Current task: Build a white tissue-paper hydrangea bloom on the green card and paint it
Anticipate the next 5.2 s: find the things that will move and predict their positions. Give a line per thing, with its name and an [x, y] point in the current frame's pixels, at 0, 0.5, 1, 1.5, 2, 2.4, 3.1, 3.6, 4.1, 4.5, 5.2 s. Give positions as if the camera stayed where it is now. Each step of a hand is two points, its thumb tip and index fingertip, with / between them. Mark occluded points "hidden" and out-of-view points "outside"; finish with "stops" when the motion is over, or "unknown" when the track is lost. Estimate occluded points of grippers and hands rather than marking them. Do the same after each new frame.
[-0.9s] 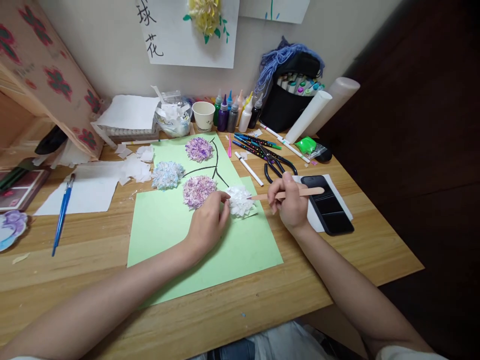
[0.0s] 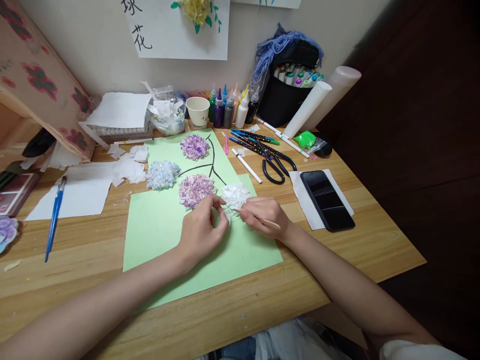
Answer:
wooden craft stick: [263, 220] [263, 206] [264, 218] [261, 210] [265, 204] [261, 203] [267, 177] [262, 183] [269, 194] [285, 179] [326, 180]
green card with tissue hydrangeas: [194, 182] [194, 182] [194, 182] [194, 182] [194, 182] [194, 182] [194, 182] [194, 187] [194, 190] [192, 187] [223, 174]
left hand: [222, 213]/[224, 206] [225, 210]/[226, 205] [229, 206]/[231, 202] [229, 205]/[230, 200] [229, 206]/[229, 201] [228, 204]/[230, 202] [210, 215]/[219, 212] [156, 219]/[149, 210] [159, 218]/[154, 212] [152, 216]/[148, 206] [154, 207]/[158, 206]
right hand: [241, 210]/[249, 225] [250, 193]/[249, 214] [247, 207]/[250, 224] [245, 198]/[249, 217] [251, 188]/[251, 213] [246, 189]/[247, 212] [261, 168]/[253, 174] [251, 177]/[246, 182] [255, 187]/[246, 186] [266, 175]/[265, 172] [290, 165]/[307, 170]

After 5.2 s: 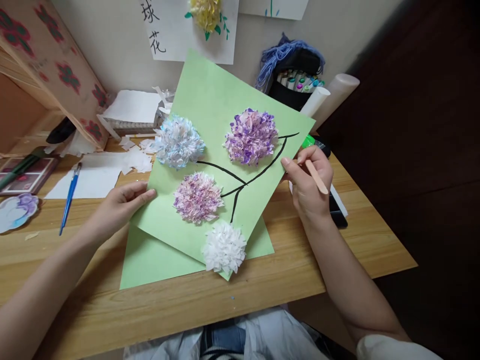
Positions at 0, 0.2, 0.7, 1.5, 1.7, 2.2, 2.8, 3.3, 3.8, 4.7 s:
wooden craft stick: [313, 173] [304, 182] [261, 192] [275, 188] [274, 197] [221, 224] [203, 227] [209, 224] [217, 225] [209, 222]
green card with tissue hydrangeas: [221, 165] [220, 170] [205, 191] [196, 195] [196, 195] [194, 190] stops
small white tissue piece: hidden hidden hidden hidden hidden hidden [130, 161] [141, 204] [176, 223] [171, 224]
left hand: [158, 192]/[162, 192] [160, 178]/[162, 177] [150, 169]/[153, 166] [125, 166]/[131, 167] [133, 170]/[133, 170] [123, 163]/[128, 166] [129, 162]/[133, 165] [131, 199]/[137, 201] [175, 218]/[176, 221] [142, 199]/[146, 209]
right hand: [282, 159]/[298, 165] [275, 168]/[294, 180] [248, 185]/[254, 188] [260, 174]/[264, 187] [254, 182]/[260, 198] [212, 223]/[207, 226] [193, 225]/[188, 229] [200, 219]/[190, 225] [207, 215]/[204, 233] [197, 220]/[194, 232]

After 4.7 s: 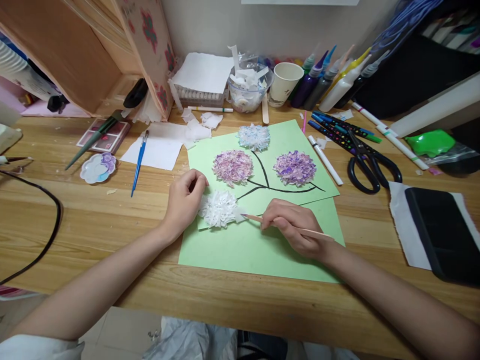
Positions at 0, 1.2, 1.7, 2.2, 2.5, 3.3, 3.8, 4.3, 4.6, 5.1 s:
wooden craft stick: [289, 226] [253, 199] [274, 203] [279, 191] [277, 190] [264, 243] [261, 223] [265, 226] [269, 218] [267, 214]
small white tissue piece: hidden hidden hidden hidden hidden [208, 194] [215, 207] [216, 209] [222, 229] [198, 182]
left hand: [204, 178]/[206, 189] [208, 181]/[208, 192] [206, 182]/[206, 194] [191, 151]/[189, 145] [182, 145]/[187, 150] [208, 198]/[208, 192] [212, 204]/[213, 214] [214, 207]/[213, 216] [223, 229]/[226, 230] [198, 178]/[201, 181]
right hand: [274, 220]/[262, 231] [226, 198]/[243, 215] [254, 193]/[256, 217] [277, 171]/[265, 196] [277, 170]/[265, 196] [251, 237]/[244, 248] [251, 212]/[243, 229] [251, 217]/[244, 234] [258, 206]/[248, 226] [255, 202]/[248, 217]

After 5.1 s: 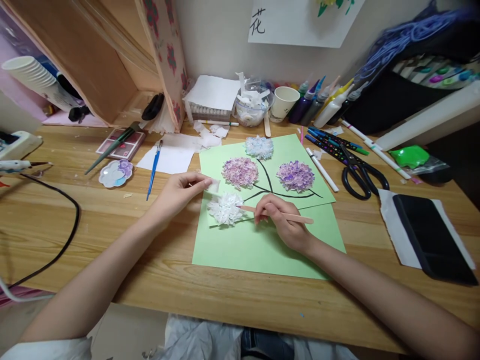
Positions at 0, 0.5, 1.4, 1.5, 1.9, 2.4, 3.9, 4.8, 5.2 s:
wooden craft stick: [276, 214] [274, 216] [285, 228] [279, 223] [274, 221] [271, 217] [258, 201] [250, 192] [296, 187]
small white tissue piece: [213, 186] [221, 194] [239, 204] [238, 204] hidden hidden hidden hidden hidden
left hand: [214, 182]/[215, 185] [220, 189]/[220, 193] [239, 202]/[237, 205] [239, 202]/[237, 203] [218, 180]/[221, 186] [214, 182]/[221, 189] [213, 181]/[218, 191] [207, 180]/[215, 191] [193, 172]/[198, 169]
right hand: [266, 203]/[258, 217] [262, 206]/[255, 219] [279, 219]/[264, 229] [270, 216]/[259, 227] [263, 214]/[255, 225] [260, 208]/[253, 221] [243, 189]/[247, 210] [233, 180]/[235, 204] [294, 168]/[281, 194]

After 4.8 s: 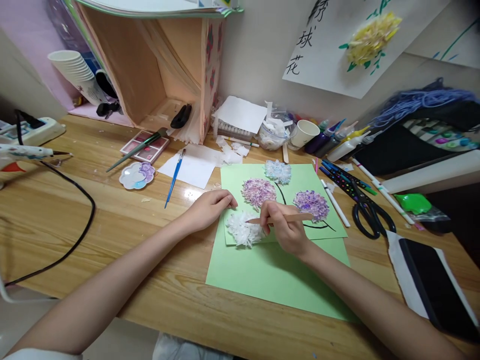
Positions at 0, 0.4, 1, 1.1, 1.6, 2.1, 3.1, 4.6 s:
wooden craft stick: [281, 219] [328, 221] [349, 255] [367, 260] [437, 219] [444, 236] [463, 249] [448, 245]
green card with tissue hydrangeas: [277, 202] [277, 202] [291, 202] [290, 199] [290, 170] [288, 190] [342, 154] [290, 226]
left hand: [232, 197]/[237, 209] [217, 187]/[220, 183] [255, 199]/[241, 204] [252, 199]/[240, 202] [231, 184]/[228, 190] [234, 184]/[230, 183] [275, 190]/[268, 183] [281, 186]/[273, 189]
right hand: [265, 204]/[261, 227] [324, 202]/[308, 225] [338, 232]/[317, 255] [355, 235]/[331, 259] [445, 209]/[410, 206] [392, 211]/[372, 207] [407, 211]/[397, 217] [392, 213]/[358, 213]

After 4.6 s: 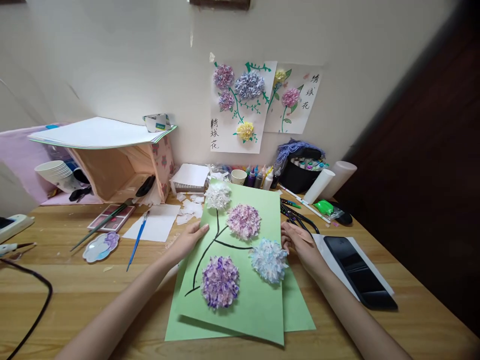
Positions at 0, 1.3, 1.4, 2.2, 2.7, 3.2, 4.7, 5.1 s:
wooden craft stick: [299, 236] [297, 236] [296, 237] [270, 237] [261, 234] [267, 232] stops
green card with tissue hydrangeas: [236, 255] [226, 254] [225, 255] [206, 273] [201, 271] stops
flower-shaped paint palette: [101, 247] [101, 247] [101, 247] [101, 247] [101, 247] [102, 251] [223, 207] [220, 210]
left hand: [212, 225]/[215, 228] [202, 222]/[193, 223] [203, 222]/[194, 223] [187, 229]/[186, 233] [103, 231]/[105, 234] [116, 259]/[101, 238] [228, 216]/[223, 194] unknown
right hand: [282, 224]/[275, 230] [280, 232]/[280, 240] [279, 235]/[280, 244] [268, 233]/[260, 232] [245, 226]/[240, 227] [162, 240]/[162, 248] unknown

